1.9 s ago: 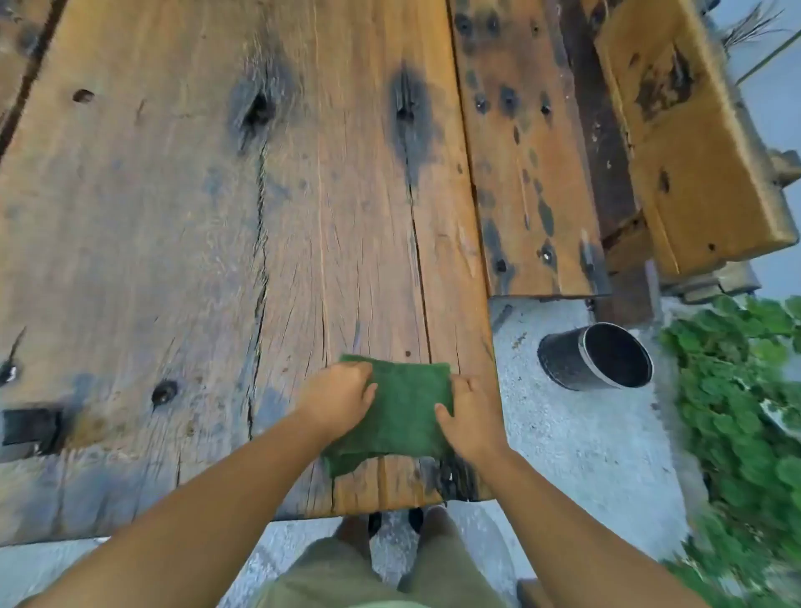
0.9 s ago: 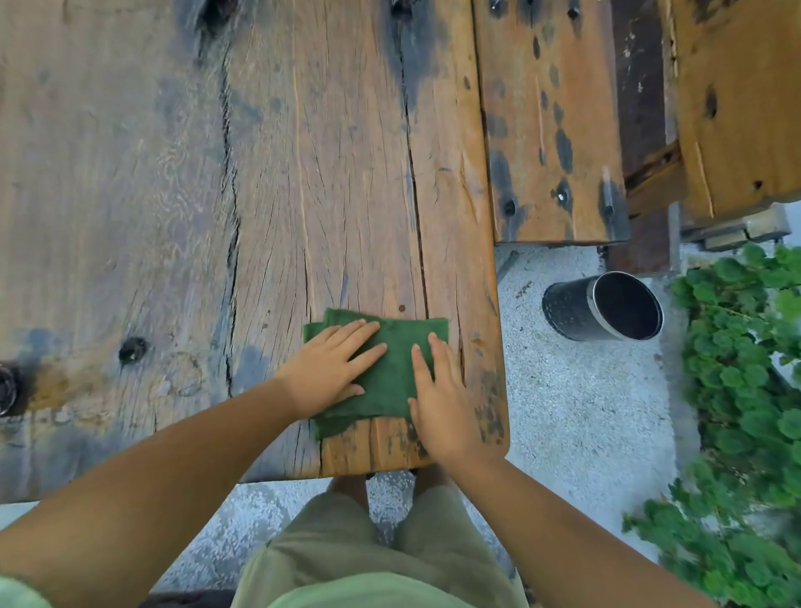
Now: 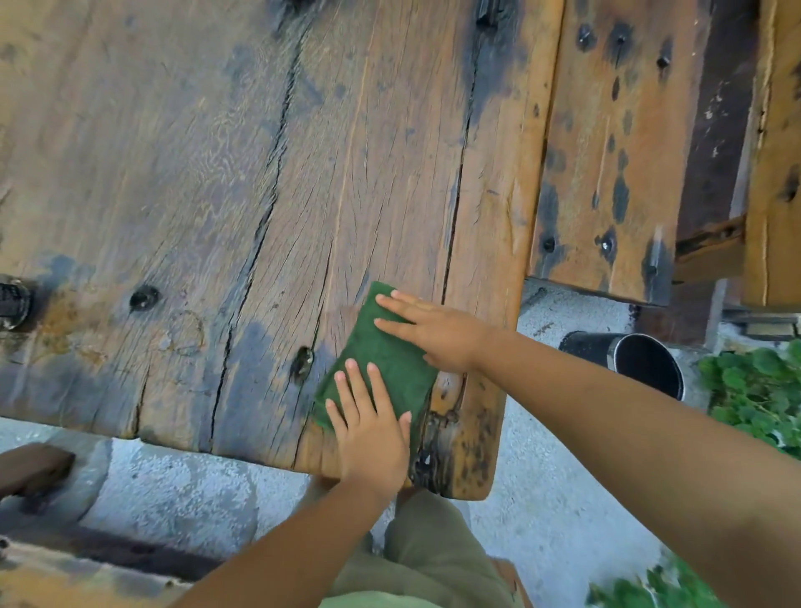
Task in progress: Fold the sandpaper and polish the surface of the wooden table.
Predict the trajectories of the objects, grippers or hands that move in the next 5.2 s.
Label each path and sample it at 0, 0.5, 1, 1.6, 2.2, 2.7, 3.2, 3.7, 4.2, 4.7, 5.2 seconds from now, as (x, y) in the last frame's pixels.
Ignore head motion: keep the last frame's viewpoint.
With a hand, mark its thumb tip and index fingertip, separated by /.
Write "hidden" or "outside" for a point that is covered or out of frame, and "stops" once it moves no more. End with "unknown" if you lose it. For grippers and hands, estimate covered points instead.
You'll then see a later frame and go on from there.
green cloth-like sandpaper: (386, 364) (390, 373) (383, 374) (393, 370) (390, 378) (391, 380) (388, 381) (386, 387) (388, 383) (391, 386) (403, 342)
left hand: (405, 408)/(367, 368) (365, 335)/(361, 336) (374, 299)/(385, 295) (350, 332)/(364, 327) (318, 442)/(350, 411) (361, 383)/(360, 383) (361, 353)/(366, 335) (355, 398)/(343, 392) (370, 393)/(348, 396) (363, 342)/(373, 333) (375, 304)/(391, 293)
right hand: (428, 344)/(377, 312) (429, 322)/(424, 300) (443, 323)/(441, 315) (438, 348)/(431, 339) (432, 428)/(424, 415) (429, 395)/(422, 386) (424, 378)/(442, 356) (417, 345)/(407, 330) (396, 337)/(396, 316) (414, 353)/(414, 327) (429, 319)/(426, 299)

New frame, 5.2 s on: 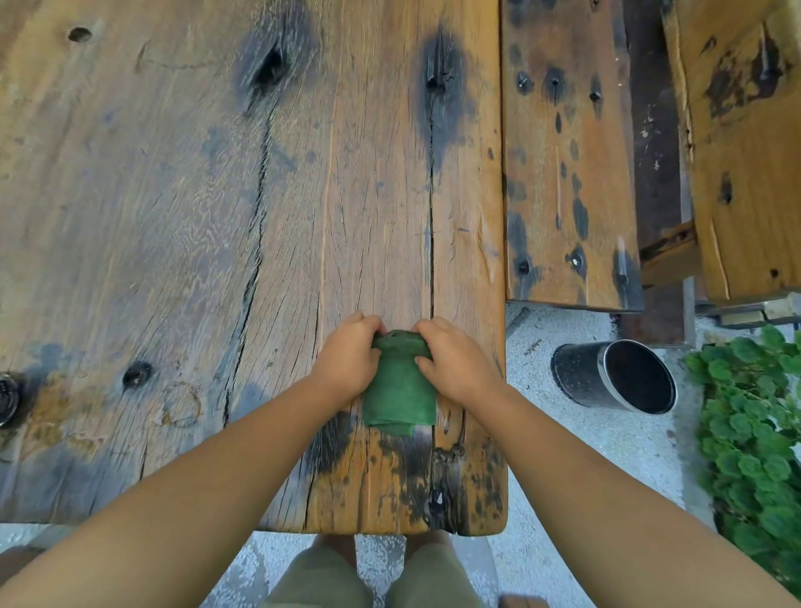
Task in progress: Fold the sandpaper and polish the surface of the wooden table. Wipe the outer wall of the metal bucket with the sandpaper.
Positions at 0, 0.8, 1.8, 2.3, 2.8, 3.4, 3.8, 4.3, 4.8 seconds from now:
green cloth-like sandpaper: (399, 382) (396, 401) (387, 402) (422, 435) (601, 521) outside (772, 526) (655, 448) (602, 426)
left hand: (368, 349)/(381, 337) (355, 442)/(379, 411) (375, 401)/(361, 386) (407, 428)/(402, 413) (591, 497)/(589, 483) outside (776, 504)/(780, 498) (657, 436)/(658, 434) (615, 418)/(616, 413)
right hand: (422, 357)/(416, 337) (427, 449)/(414, 397) (399, 396)/(400, 368) (435, 437)/(433, 432) (617, 522)/(619, 513) outside (770, 521)/(764, 513) (655, 446)/(657, 440) (604, 423)/(608, 417)

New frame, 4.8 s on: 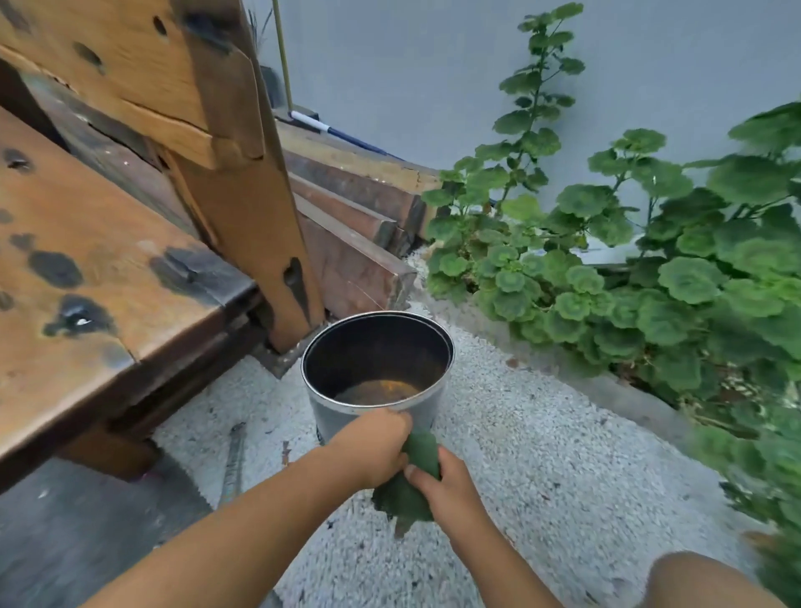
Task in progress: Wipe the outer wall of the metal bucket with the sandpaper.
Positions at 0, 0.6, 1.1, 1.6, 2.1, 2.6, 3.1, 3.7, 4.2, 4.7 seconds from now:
green cloth-like sandpaper: (408, 479) (409, 442) (421, 452) (422, 412) (398, 390) (380, 393) (445, 434) (399, 397) (374, 391) (441, 422)
black metal bucket with silver rim: (377, 379) (377, 379) (375, 384) (386, 466) (363, 450) (351, 448) (356, 440) (358, 437) (360, 425) (367, 428)
left hand: (401, 449)/(398, 436) (410, 408)/(403, 383) (390, 407)/(381, 404) (385, 370)/(373, 380) (371, 376)/(362, 390) (353, 366)/(335, 387) (350, 361)/(331, 382) (351, 344)/(345, 370) (336, 339)/(334, 358) (341, 340)/(339, 356)
right hand: (407, 469)/(403, 453) (411, 436)/(410, 419) (425, 449)/(422, 435) (423, 404)/(421, 391) (399, 372)/(394, 374) (383, 376)/(393, 381) (449, 421)/(463, 424) (406, 378)/(410, 383) (374, 379)/(388, 377) (444, 416)/(454, 418)

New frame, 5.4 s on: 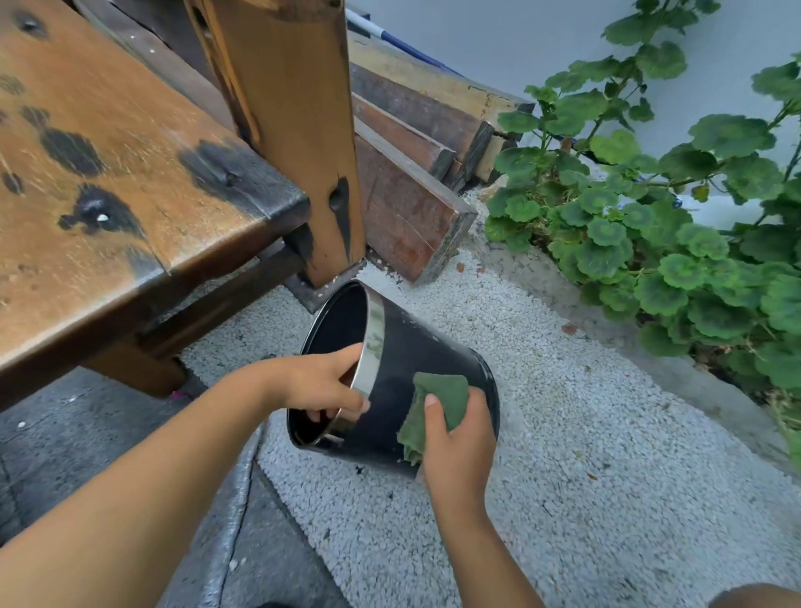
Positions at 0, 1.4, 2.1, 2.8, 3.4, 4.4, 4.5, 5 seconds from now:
green cloth-like sandpaper: (432, 409) (456, 369) (503, 382) (455, 336) (487, 368) (460, 325) (428, 323) (418, 343)
black metal bucket with silver rim: (390, 380) (385, 379) (409, 396) (411, 380) (393, 376) (390, 384) (392, 395) (382, 400)
left hand: (372, 403)/(388, 353) (376, 325)/(365, 354) (417, 305)/(404, 328) (435, 284)/(426, 330) (391, 299)/(368, 329) (394, 279)/(377, 328) (390, 280)/(388, 328) (366, 295)/(347, 333)
right hand: (434, 394)/(441, 397) (460, 357)/(467, 361) (505, 370)/(511, 375) (449, 326)/(466, 323) (492, 357)/(502, 359) (460, 307)/(469, 305) (428, 308)/(439, 305) (421, 338)/(431, 329)

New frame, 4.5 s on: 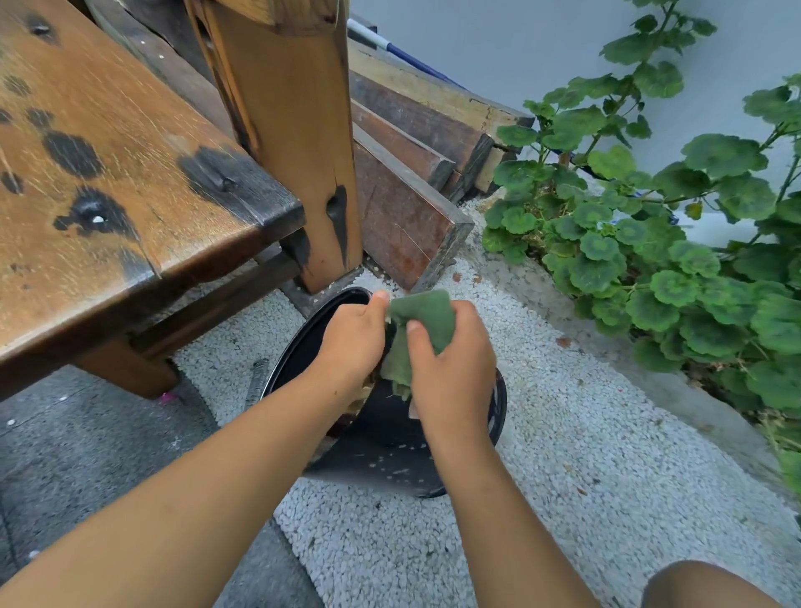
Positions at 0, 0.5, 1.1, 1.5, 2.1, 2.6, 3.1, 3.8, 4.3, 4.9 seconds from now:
green cloth-like sandpaper: (416, 332) (408, 352) (469, 373) (475, 353) (396, 354) (468, 393) (448, 382) (371, 376) (463, 404) (445, 387)
black metal bucket with silver rim: (378, 404) (368, 408) (370, 404) (370, 404) (370, 426) (374, 420) (357, 424) (359, 439) (368, 433) (380, 432)
left hand: (380, 288)/(376, 337) (357, 303)/(336, 340) (362, 332)/(327, 362) (365, 343)/(340, 385) (378, 345)/(375, 380) (375, 336)/(346, 363) (336, 396)/(352, 403) (342, 351)/(333, 399) (366, 354)/(362, 374) (422, 378)/(416, 415)
right hand: (416, 318)/(427, 315) (410, 347)/(421, 339) (474, 368)/(480, 371) (477, 343)/(482, 344) (396, 346)/(404, 350) (471, 387)/(477, 386) (449, 367)/(453, 364) (372, 369)/(382, 368) (463, 398)/(470, 401) (441, 377)/(446, 382)

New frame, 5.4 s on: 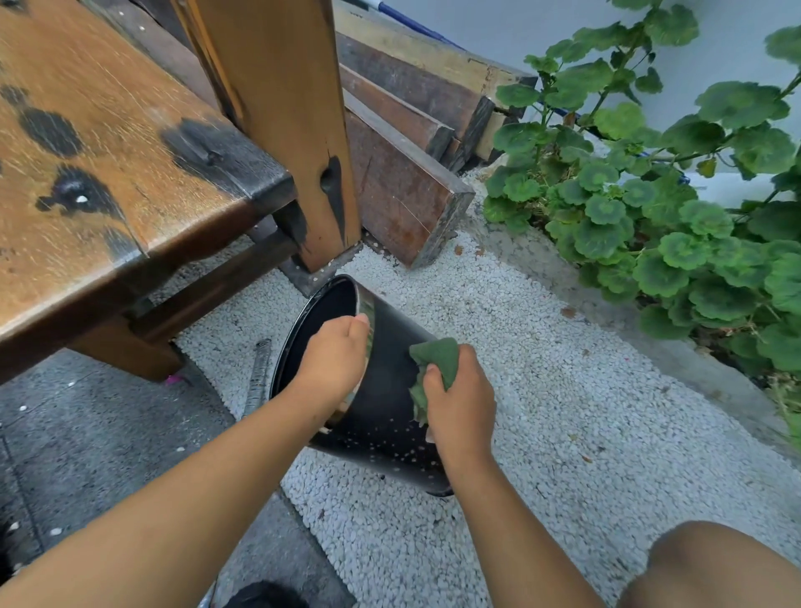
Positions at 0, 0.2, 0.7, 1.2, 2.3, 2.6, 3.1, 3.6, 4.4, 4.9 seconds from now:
green cloth-like sandpaper: (432, 370) (463, 377) (480, 384) (416, 338) (476, 358) (489, 364) (477, 314) (374, 318) (477, 336) (454, 311)
black metal bucket with silver rim: (370, 389) (375, 386) (384, 387) (377, 396) (391, 389) (397, 389) (389, 377) (384, 378) (381, 383) (375, 388)
left hand: (360, 311)/(354, 347) (346, 310)/(332, 339) (366, 404)/(381, 394) (374, 321)/(374, 352) (356, 295)/(350, 318) (386, 361)/(372, 344) (386, 305)/(365, 349) (348, 290)/(352, 337) (358, 312)/(349, 350) (368, 299)/(346, 340)
right hand: (435, 363)/(440, 363) (467, 372)/(473, 374) (485, 381)/(489, 384) (414, 328)/(419, 332) (476, 357)/(487, 356) (488, 364)/(493, 369) (475, 301)/(479, 309) (371, 312)/(394, 305) (480, 332)/(491, 336) (453, 296)/(456, 306)

